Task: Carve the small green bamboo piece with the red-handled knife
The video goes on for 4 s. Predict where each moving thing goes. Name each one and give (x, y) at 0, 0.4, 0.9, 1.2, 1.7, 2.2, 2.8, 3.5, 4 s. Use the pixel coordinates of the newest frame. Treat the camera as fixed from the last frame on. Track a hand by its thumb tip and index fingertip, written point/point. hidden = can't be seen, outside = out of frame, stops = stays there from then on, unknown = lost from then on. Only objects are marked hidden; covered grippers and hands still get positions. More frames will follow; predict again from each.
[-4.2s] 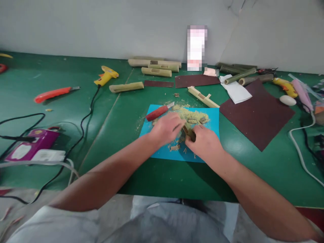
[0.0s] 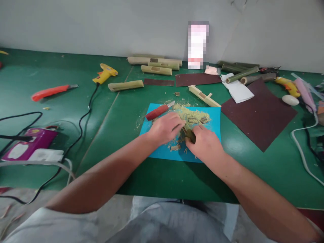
small dark folded sandpaper strip: (177, 127) (177, 124) (180, 133) (181, 136) (181, 135) (180, 135) (173, 121) (168, 111) (171, 114)
left hand: (182, 120)/(182, 122) (182, 120)/(182, 124) (185, 124)/(183, 128) (186, 127)/(183, 132) (187, 126)/(186, 130) (186, 126)/(184, 129) (183, 119)/(184, 121) (175, 110)/(176, 113) (176, 113)/(179, 113)

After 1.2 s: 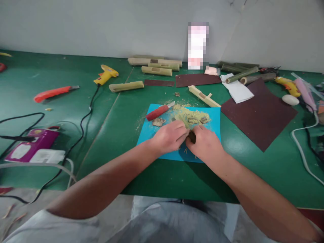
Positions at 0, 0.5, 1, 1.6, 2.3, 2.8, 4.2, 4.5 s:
small green bamboo piece with a slot: (189, 132) (189, 131) (189, 131) (188, 128) (186, 126) stops
small dark folded sandpaper strip: (181, 136) (181, 135) (180, 135) (174, 120) (168, 111) (171, 114) stops
left hand: (186, 127)/(184, 131) (187, 126)/(186, 130) (186, 126)/(185, 129) (183, 119)/(185, 121) (175, 110)/(176, 113) (177, 113)/(180, 113) stops
right hand: (191, 136)/(192, 136) (191, 135)/(193, 135) (191, 135)/(193, 135) (191, 135)/(193, 135) (191, 135)/(193, 135) (191, 135)/(193, 134) (188, 131)/(190, 128) (188, 131)/(190, 128)

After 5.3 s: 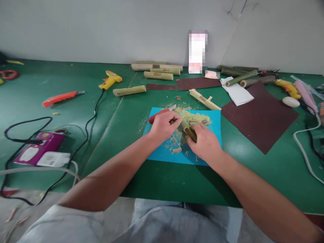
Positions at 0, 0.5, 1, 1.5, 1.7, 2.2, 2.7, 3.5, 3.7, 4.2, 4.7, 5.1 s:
small dark folded sandpaper strip: (173, 121) (170, 119) (175, 123) (175, 124) (174, 120) (175, 127) (173, 121) (176, 129) (175, 127) (175, 125) (170, 119) (174, 121)

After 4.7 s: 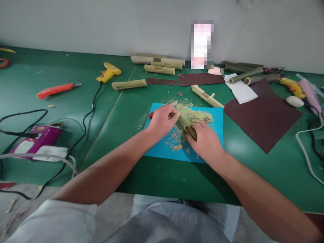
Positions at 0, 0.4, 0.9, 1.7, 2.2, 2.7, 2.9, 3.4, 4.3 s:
left hand: (180, 118)/(178, 123) (181, 119)/(180, 117) (179, 119)/(182, 115) (177, 124)/(182, 125) (176, 114)/(179, 111) (176, 116)/(181, 114) (180, 116)/(181, 113) (177, 113)/(176, 116) (180, 119)/(181, 117)
right hand: (188, 134)/(189, 133) (188, 134)/(190, 133) (188, 134)/(190, 132) (189, 133)/(190, 129) (189, 132)/(189, 125) stops

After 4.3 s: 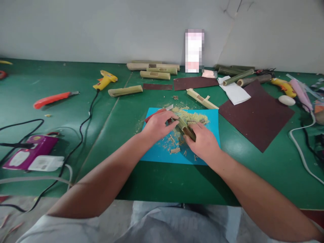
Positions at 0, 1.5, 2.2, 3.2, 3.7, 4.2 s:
small dark folded sandpaper strip: (171, 121) (174, 131) (169, 122) (173, 125) (170, 123) (176, 133)
left hand: (177, 122)/(177, 119) (181, 124)/(181, 127) stops
right hand: (186, 133)/(186, 129) (185, 135)/(186, 133) (185, 135)/(187, 134) stops

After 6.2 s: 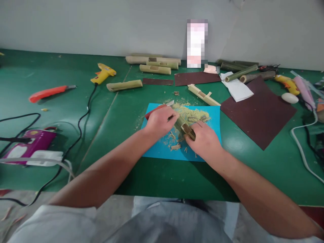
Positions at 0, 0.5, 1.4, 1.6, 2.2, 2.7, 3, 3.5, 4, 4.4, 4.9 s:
small dark folded sandpaper strip: (170, 117) (172, 120) (170, 118) (169, 117) (173, 126) (168, 116) (169, 112) (169, 117) (166, 114) (165, 114) (168, 115)
left hand: (179, 119)/(178, 123) (179, 119)/(177, 124) (178, 120)/(178, 124) (178, 119)/(178, 124) (180, 121)/(179, 124) (176, 114)/(177, 116) (177, 112)/(173, 118) (177, 117)/(180, 116) (174, 115)/(175, 113) stops

